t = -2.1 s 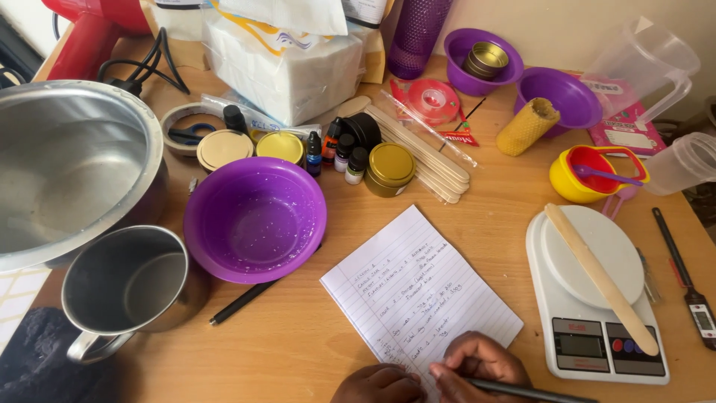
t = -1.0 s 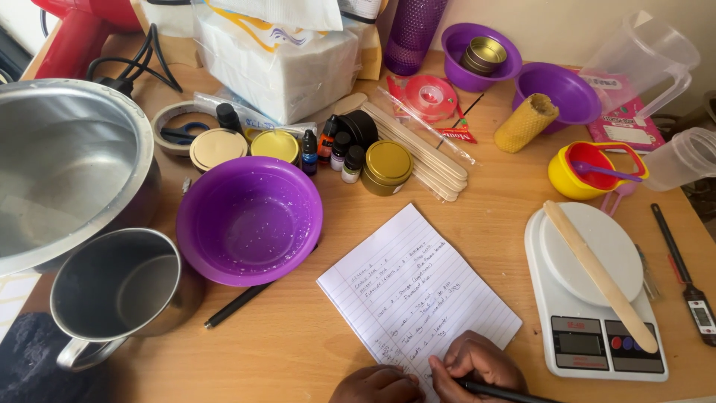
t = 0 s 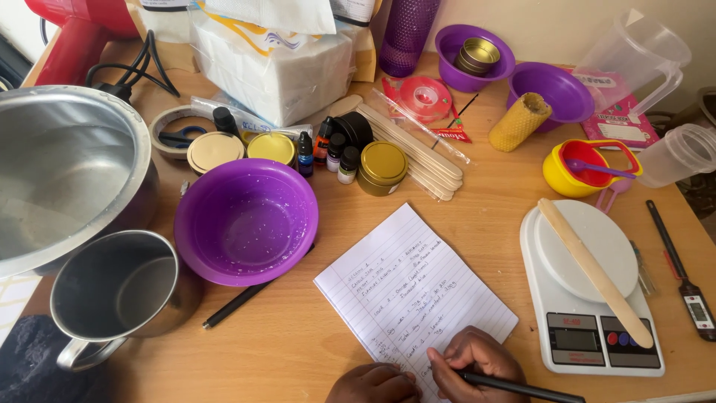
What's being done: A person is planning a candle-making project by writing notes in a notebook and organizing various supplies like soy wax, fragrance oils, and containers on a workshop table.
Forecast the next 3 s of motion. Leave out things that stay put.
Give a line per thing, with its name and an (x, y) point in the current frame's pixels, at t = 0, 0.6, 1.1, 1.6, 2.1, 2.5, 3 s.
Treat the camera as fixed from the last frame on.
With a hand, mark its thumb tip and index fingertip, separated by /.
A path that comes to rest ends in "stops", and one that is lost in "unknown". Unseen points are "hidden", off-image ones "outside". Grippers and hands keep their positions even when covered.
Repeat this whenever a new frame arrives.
black writing pen: (509, 385) (512, 383) (516, 369) (528, 358) (523, 364) (548, 342) (561, 367)
left hand: (417, 389)/(414, 391) (415, 388)/(415, 400) (416, 390)/(417, 399) (417, 389)/(414, 396) (414, 384)/(412, 399) (419, 392)/(413, 397) outside
right hand: (427, 353)/(458, 376) (433, 348)/(462, 374) (437, 347)/(465, 364) (452, 336)/(478, 354) (448, 337)/(477, 358) (475, 327)/(493, 336) (499, 324)/(488, 320)

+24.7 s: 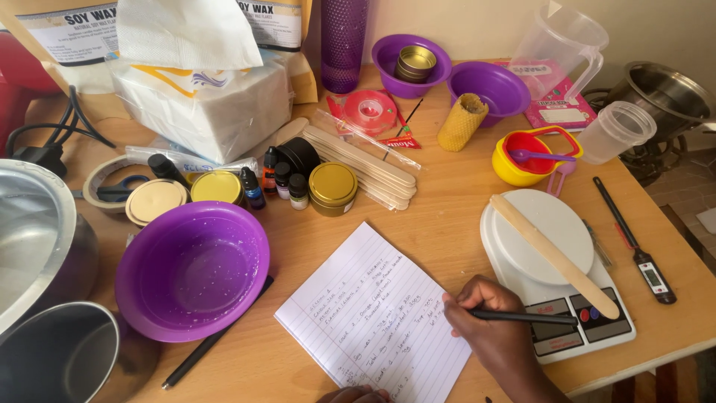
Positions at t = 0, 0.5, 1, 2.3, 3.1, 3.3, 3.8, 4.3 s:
black writing pen: (511, 316) (508, 318) (529, 332) (478, 368) (522, 343) (502, 359) (408, 323) (405, 322)
lined notebook with handwritten notes: (376, 324) (376, 324) (376, 324) (376, 324) (376, 324) (373, 331) (363, 343) (368, 341)
right hand: (445, 299)/(471, 316) (442, 299)/(467, 318) (459, 316)/(479, 331) (410, 351)/(436, 371) (466, 315)/(477, 344) (472, 324)/(485, 357) (407, 348)/(414, 321) (409, 348)/(420, 348)

